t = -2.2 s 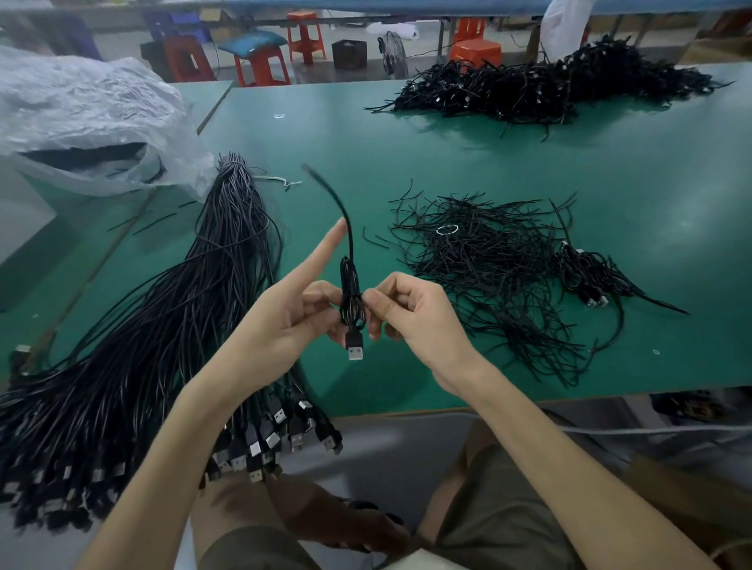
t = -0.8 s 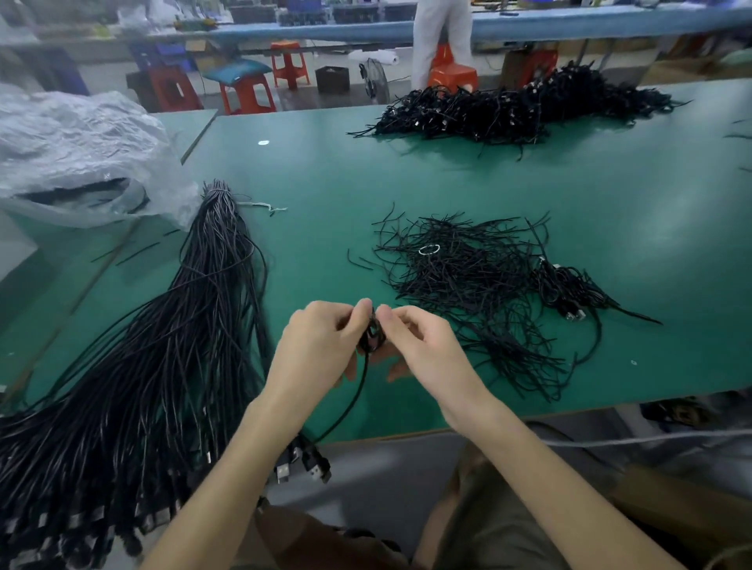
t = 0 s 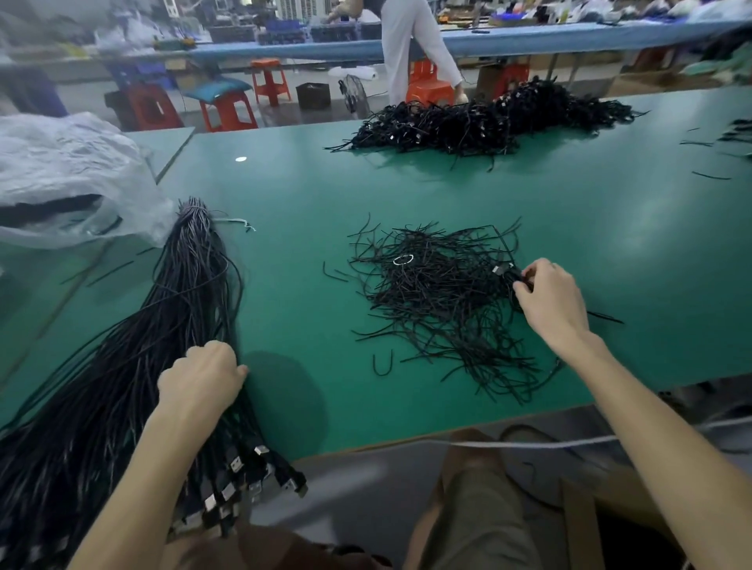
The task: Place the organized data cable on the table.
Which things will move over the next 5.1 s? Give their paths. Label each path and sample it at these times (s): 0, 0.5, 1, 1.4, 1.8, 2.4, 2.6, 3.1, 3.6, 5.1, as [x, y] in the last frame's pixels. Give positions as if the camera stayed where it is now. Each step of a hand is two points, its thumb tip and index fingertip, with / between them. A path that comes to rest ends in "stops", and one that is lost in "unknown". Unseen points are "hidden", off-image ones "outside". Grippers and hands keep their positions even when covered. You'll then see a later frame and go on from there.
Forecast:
black USB data cable: hidden [278, 326] [336, 341] [332, 344] [319, 380] [284, 334] [279, 340] [295, 346] [284, 339] [281, 343]
left hand: [241, 365]/[214, 375] [291, 326]/[281, 352] [335, 343]/[325, 372] [280, 312]/[303, 314] [256, 301]/[252, 351] [295, 320]/[329, 327] [255, 305]/[304, 297] [293, 348]/[286, 417] [293, 337]/[299, 379] [280, 312]/[301, 371]
right hand: [520, 281]/[530, 275] [455, 300]/[462, 271] [371, 345]/[344, 341] [347, 362]/[352, 382] [334, 357]/[370, 399] [299, 315]/[307, 372] [299, 325]/[305, 385] [298, 324]/[329, 376] [296, 309]/[297, 341] [292, 314]/[288, 321]

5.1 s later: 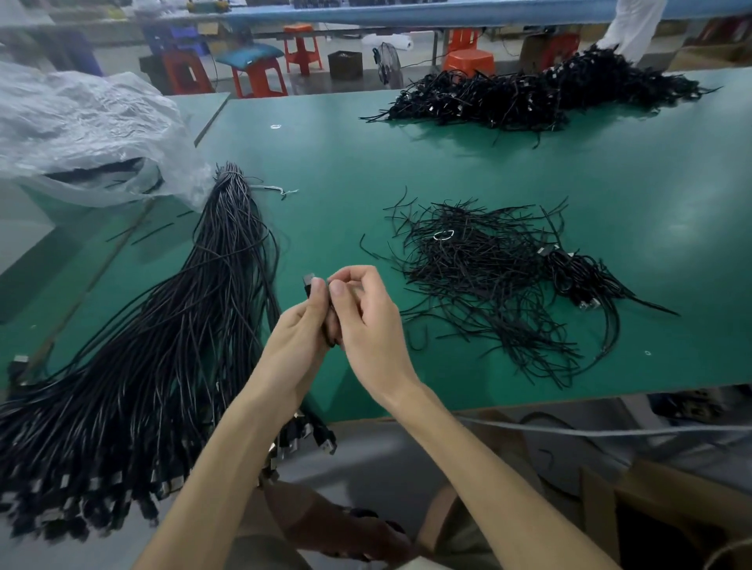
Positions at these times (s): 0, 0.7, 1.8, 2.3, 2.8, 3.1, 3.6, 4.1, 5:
black USB data cable: [324, 308] [298, 304] [344, 304] [326, 317] [343, 325] [357, 316] [301, 285] [304, 286] [313, 287]
black twist tie: hidden hidden hidden hidden hidden hidden hidden [395, 307] [322, 293]
left hand: [325, 277]/[342, 337] [272, 265]/[301, 274] [340, 312]/[352, 319] [339, 310]/[323, 329] [345, 316]/[332, 350] [352, 315]/[349, 345] [294, 289]/[300, 320] [295, 290]/[307, 322] [303, 291]/[309, 324]
right hand: [337, 280]/[332, 287] [321, 305]/[337, 298] [344, 328]/[340, 291] [353, 321]/[339, 315] [363, 323]/[343, 328] [366, 319]/[350, 312] [391, 310]/[397, 283] [394, 298]/[398, 302] [341, 293]/[340, 296]

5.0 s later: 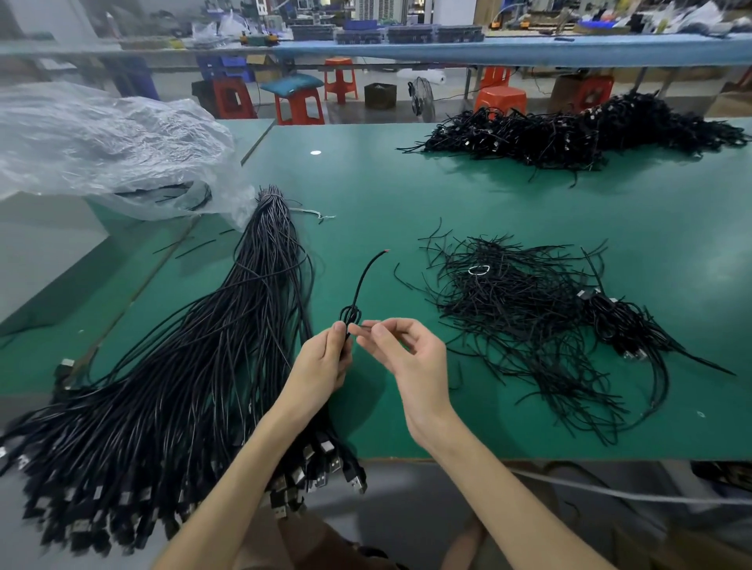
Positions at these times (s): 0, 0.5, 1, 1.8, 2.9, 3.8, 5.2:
black USB data cable: [350, 317] [350, 318] [352, 324] [353, 331] [342, 334] [357, 324] [389, 316]
black twist tie: [360, 326] [362, 324] [361, 337] [350, 341] [337, 344] [365, 318] hidden
left hand: [340, 321]/[343, 354] [342, 321]/[346, 352] [343, 320]/[347, 356] [347, 323]/[343, 363] [335, 329]/[326, 359] [368, 336]/[381, 282] [375, 322]/[400, 303]
right hand: [379, 327]/[378, 330] [376, 326]/[373, 328] [372, 342]/[370, 344] [347, 350]/[354, 337] [343, 345]/[352, 363] [367, 324]/[373, 344] [408, 322]/[415, 337]

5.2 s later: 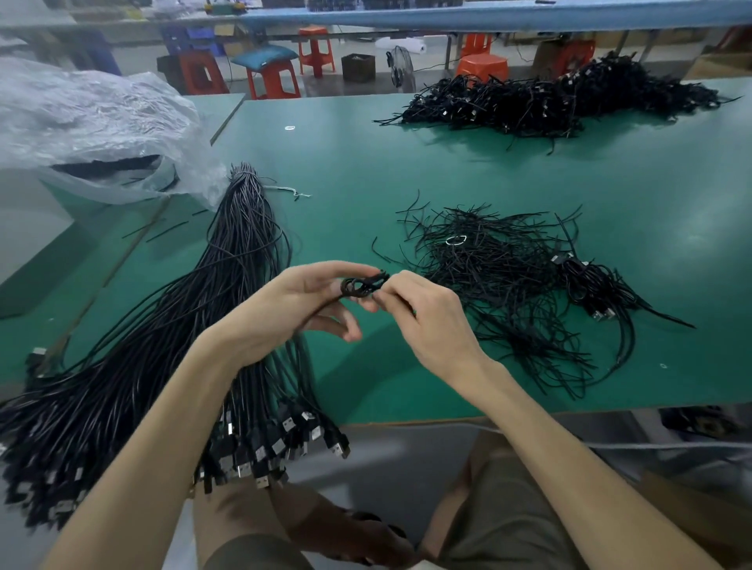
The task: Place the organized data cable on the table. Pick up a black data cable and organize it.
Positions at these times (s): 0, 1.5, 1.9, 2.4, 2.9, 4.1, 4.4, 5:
black USB data cable: [363, 286] [351, 320] [356, 312] [371, 293] [393, 290] [568, 272] [586, 276] hidden
black USB data cable: hidden hidden hidden hidden hidden hidden [310, 318] [382, 307]
left hand: [349, 291]/[374, 272] [349, 293]/[358, 297] [356, 318]/[373, 301] [368, 294]/[367, 316] [392, 273]/[386, 310] [281, 320]/[270, 330] [309, 306]/[295, 323] [355, 313]/[344, 340]
right hand: [383, 291]/[390, 305] [366, 316]/[379, 330] [376, 307]/[392, 321] [381, 304]/[394, 318] [397, 306]/[398, 288] [562, 287]/[566, 271] [493, 292]/[489, 274] [411, 298]/[394, 311]

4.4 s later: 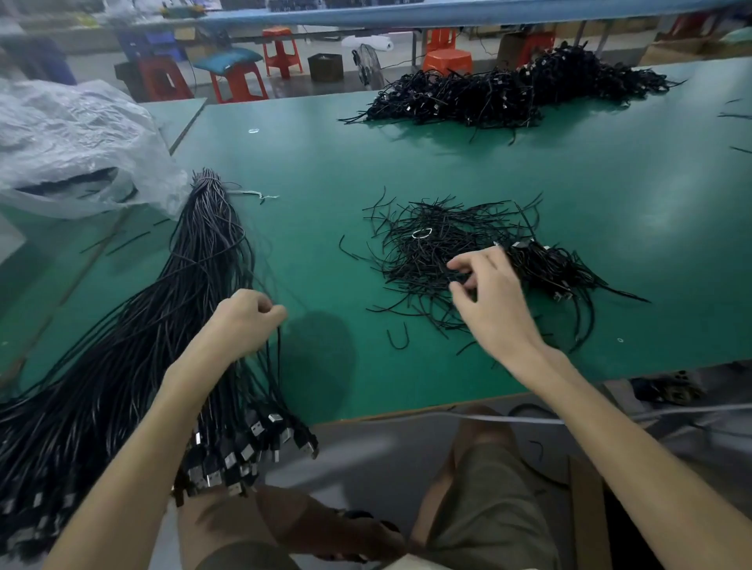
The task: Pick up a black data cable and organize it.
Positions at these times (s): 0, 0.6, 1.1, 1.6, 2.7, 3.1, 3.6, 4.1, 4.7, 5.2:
black USB data cable: [277, 320] [346, 303] [359, 263] [320, 330] [298, 300] [272, 311] [315, 314] [269, 308] [291, 310] [282, 310]
left hand: [276, 308]/[261, 326] [318, 311]/[308, 338] [277, 287]/[297, 276] [231, 251]/[233, 265] [281, 282]/[321, 272] [232, 267]/[239, 262] [310, 310]/[335, 330] [228, 269]/[218, 293] [279, 282]/[321, 287] [253, 274]/[260, 279]
right hand: [455, 281]/[451, 264] [375, 292]/[359, 307] [405, 269]/[386, 281] [346, 352]/[357, 371] [317, 269]/[314, 323] [309, 315]/[345, 358] [315, 277]/[352, 321] [303, 307]/[338, 356] [301, 271]/[317, 330] [281, 318]/[302, 327]

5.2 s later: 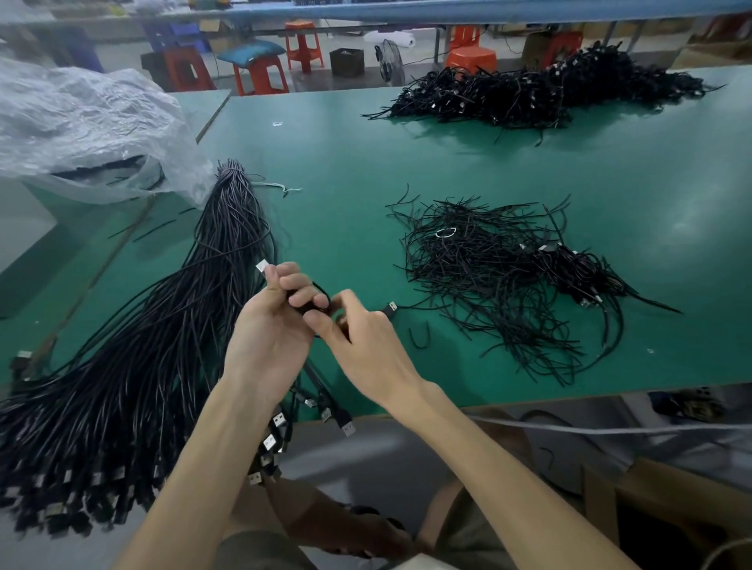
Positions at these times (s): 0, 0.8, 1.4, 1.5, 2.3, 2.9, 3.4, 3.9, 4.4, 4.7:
black USB data cable: [310, 303] [341, 303] [349, 313] [348, 315] [356, 298] [316, 310] [326, 276] [336, 280] [347, 281] [326, 281]
black twist tie: hidden hidden hidden hidden hidden hidden [387, 231] [331, 286] [333, 283] [326, 297]
left hand: [283, 267]/[291, 272] [334, 303]/[350, 314] [340, 312]/[347, 323] [342, 311]/[339, 315] [341, 298]/[329, 318] [299, 304]/[297, 327] [319, 279]/[328, 300] [325, 284]/[330, 310] [332, 280]/[335, 313] [313, 280]/[320, 308]
right hand: [309, 311]/[328, 322] [338, 326]/[332, 287] [346, 342]/[349, 331] [351, 340]/[356, 340] [365, 301]/[365, 281] [406, 259]/[419, 260] [395, 233]/[398, 240] [337, 293]/[345, 295] [339, 290]/[360, 298] [326, 302]/[344, 291]

